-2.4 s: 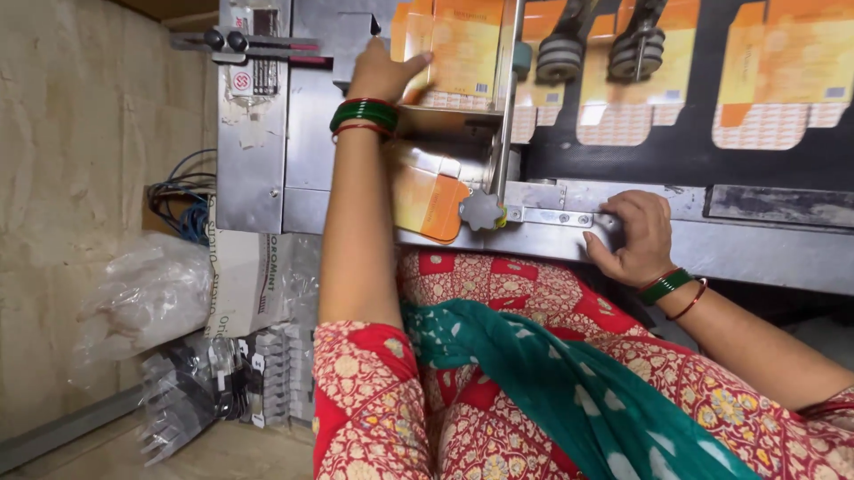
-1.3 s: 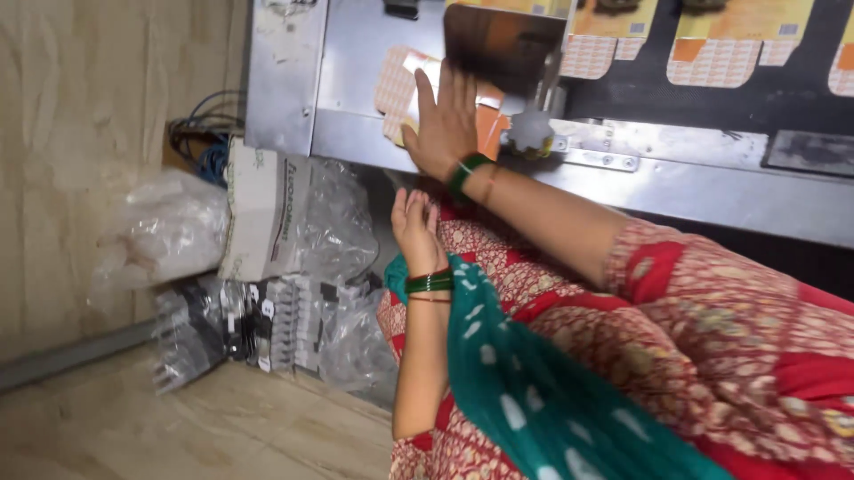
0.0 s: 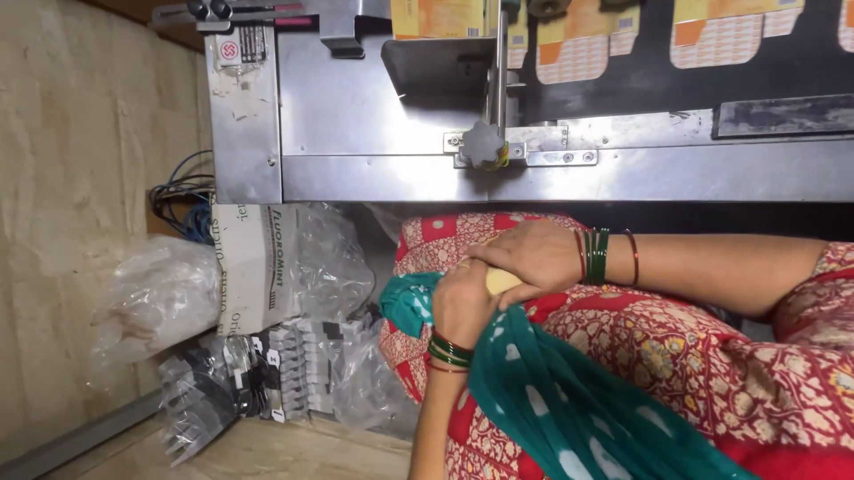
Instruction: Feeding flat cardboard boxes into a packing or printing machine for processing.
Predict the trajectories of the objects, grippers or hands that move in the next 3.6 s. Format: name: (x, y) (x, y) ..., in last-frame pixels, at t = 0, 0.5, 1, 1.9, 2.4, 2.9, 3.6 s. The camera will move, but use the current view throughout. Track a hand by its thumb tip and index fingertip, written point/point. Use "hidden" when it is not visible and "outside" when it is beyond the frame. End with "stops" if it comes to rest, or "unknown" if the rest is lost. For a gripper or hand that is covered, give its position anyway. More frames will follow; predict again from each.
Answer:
stack of flat orange and yellow cartons: (500, 280) (420, 265) (428, 276) outside outside stops
left hand: (499, 290)/(483, 262) (360, 241)/(333, 184) (321, 241)/(393, 197) outside (352, 48)/(352, 42) (380, 93)/(382, 56) (411, 89)/(398, 64)
right hand: (502, 300)/(472, 249) (444, 251)/(428, 241) (436, 264)/(417, 239) (596, 190)/(618, 158) (588, 198)/(604, 169) (583, 198)/(599, 168) (592, 190)/(607, 160)

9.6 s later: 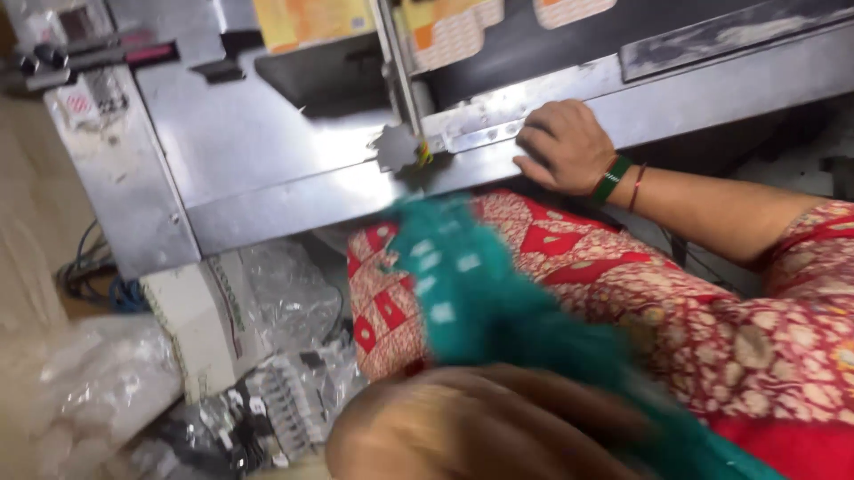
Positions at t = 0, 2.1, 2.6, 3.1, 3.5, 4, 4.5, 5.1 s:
right hand: (519, 163)/(524, 140) (515, 140)/(522, 124) (515, 140)/(524, 125) (538, 141)/(545, 122) (542, 137)/(550, 120) (546, 139)/(552, 117) (536, 142)/(542, 123) (536, 139)/(540, 118)

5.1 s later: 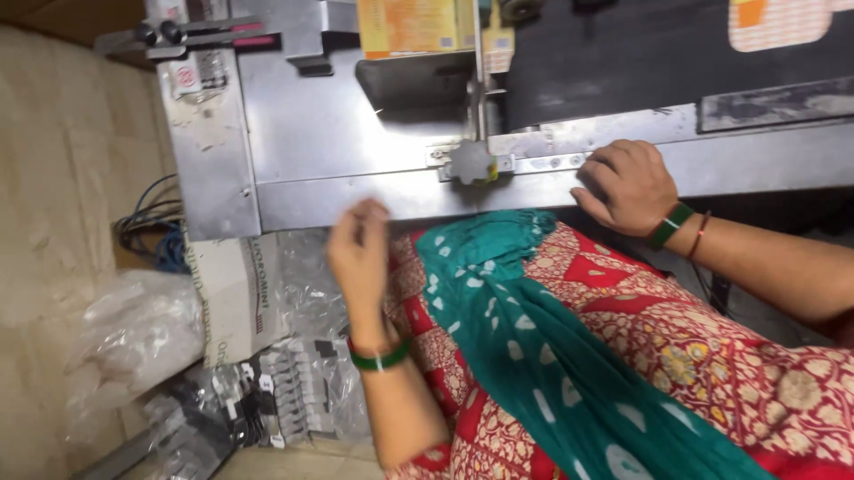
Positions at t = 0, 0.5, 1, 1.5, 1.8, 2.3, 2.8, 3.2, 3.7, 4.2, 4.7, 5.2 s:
left hand: (383, 213)/(382, 204) (336, 119)/(322, 107) (359, 150)/(350, 138) (361, 146)/(354, 137) (362, 145)/(354, 138) (362, 141)/(356, 136) (363, 143)/(359, 139) (363, 143)/(360, 139) (364, 143)/(360, 139) (363, 142)/(360, 139) (363, 143)/(360, 140) (340, 84)/(346, 77)
right hand: (576, 192)/(584, 174) (577, 190)/(586, 170) (577, 186)/(587, 165) (574, 184)/(584, 160) (574, 185)/(584, 160) (575, 184)/(586, 158) (576, 183)/(586, 158) (575, 183)/(585, 158) (575, 184)/(586, 159) (575, 184)/(585, 159) (574, 183)/(585, 157) (557, 193)/(566, 171)

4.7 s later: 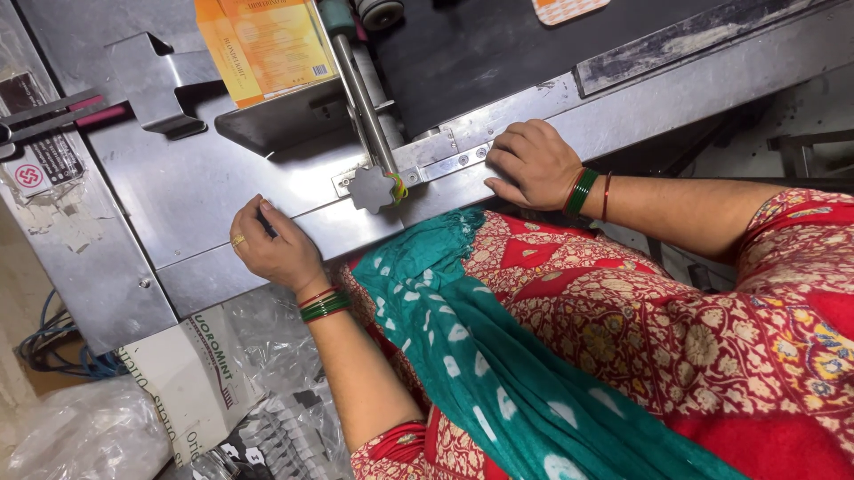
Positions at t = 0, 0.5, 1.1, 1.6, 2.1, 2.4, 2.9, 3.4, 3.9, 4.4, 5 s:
stack of flat orange and yellow cartons: (264, 47) (264, 47) (264, 47) (264, 47) (264, 47) (264, 47) (264, 47) (264, 47) (264, 47) (271, 81) (278, 82)
left hand: (263, 205)/(260, 201) (218, 148)/(224, 137) (238, 137)/(256, 135) (247, 139)/(254, 134) (249, 139)/(255, 134) (252, 144)/(254, 139) (250, 145)/(256, 149) (251, 144)/(258, 146) (244, 126)/(213, 72) (260, 137)/(235, 84) (266, 136)/(239, 82)
right hand: (489, 183)/(491, 155) (477, 196)/(478, 173) (478, 200)/(480, 177) (483, 199)/(484, 176) (484, 200)/(484, 176) (485, 200)/(487, 177) stops

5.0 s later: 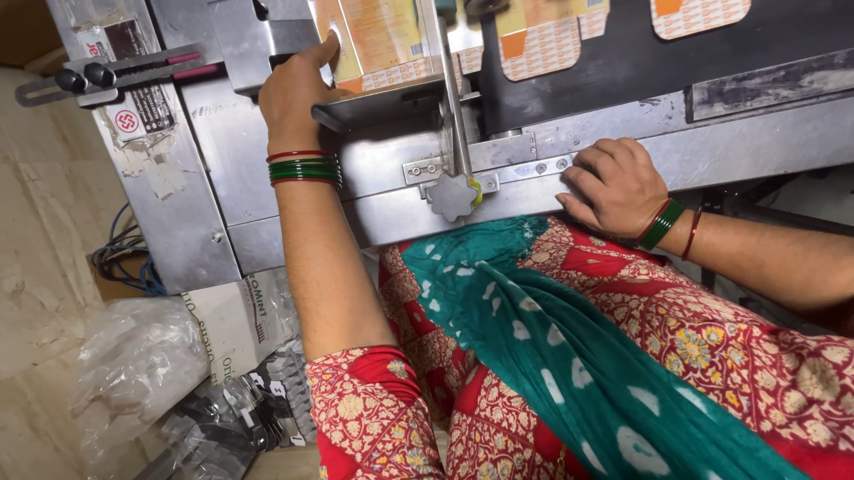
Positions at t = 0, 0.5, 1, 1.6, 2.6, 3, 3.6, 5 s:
stack of flat orange and yellow cartons: (376, 43) (375, 16) (377, 5) (379, 9) (382, 10) (392, 20) hidden hidden
left hand: (347, 96)/(332, 38) (353, 95)/(339, 32) (355, 99)/(339, 36) (363, 102)/(343, 35) (363, 100)/(348, 32) (356, 94)/(351, 54) (333, 152)/(317, 139) (357, 159)/(342, 152)
right hand: (563, 197)/(569, 173) (573, 192)/(580, 166) (574, 193)/(581, 168) (574, 194)/(580, 170) (573, 194)/(579, 169) (572, 195)/(579, 171) (568, 191)/(574, 166) (554, 182)/(559, 155)

